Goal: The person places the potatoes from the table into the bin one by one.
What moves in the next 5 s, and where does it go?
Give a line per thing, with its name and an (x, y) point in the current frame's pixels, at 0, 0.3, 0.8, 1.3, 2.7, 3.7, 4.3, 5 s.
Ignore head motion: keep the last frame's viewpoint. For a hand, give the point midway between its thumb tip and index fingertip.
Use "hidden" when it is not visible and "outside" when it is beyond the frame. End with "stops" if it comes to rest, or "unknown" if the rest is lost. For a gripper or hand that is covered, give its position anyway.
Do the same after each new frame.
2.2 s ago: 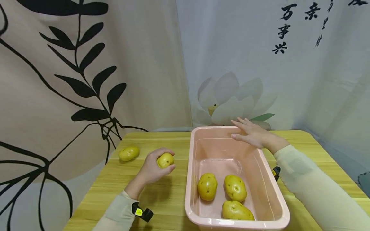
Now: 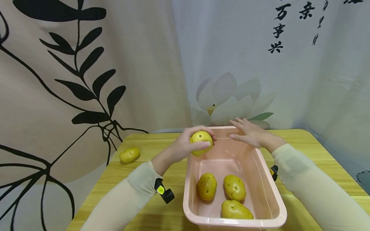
yellow potato: (201, 142) (206, 146) (214, 153) (222, 161) (215, 204) stops
left hand: (209, 140) (215, 144) (223, 156) (228, 167) (231, 179) (235, 170) (233, 162) (217, 151)

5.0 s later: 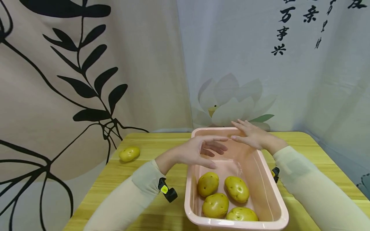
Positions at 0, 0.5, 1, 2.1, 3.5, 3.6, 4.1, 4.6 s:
left hand: (219, 152) (205, 148) (190, 145) (150, 142) (135, 149) stops

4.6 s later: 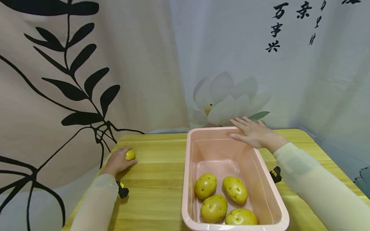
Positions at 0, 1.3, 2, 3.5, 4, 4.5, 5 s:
yellow potato: (127, 155) (129, 155) (130, 157) (157, 173) (162, 176) stops
left hand: (132, 154) (131, 153) (133, 156) (161, 173) (167, 175) (167, 174) (166, 172)

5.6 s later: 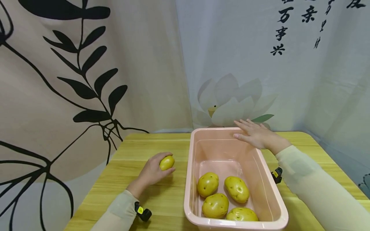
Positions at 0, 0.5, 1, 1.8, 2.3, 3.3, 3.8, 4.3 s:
yellow potato: (166, 163) (167, 158) (169, 154) (183, 143) (193, 139) (215, 149) (221, 155) (221, 158)
left hand: (171, 162) (172, 156) (176, 152) (189, 142) (200, 139) (223, 150) (226, 159) (225, 163)

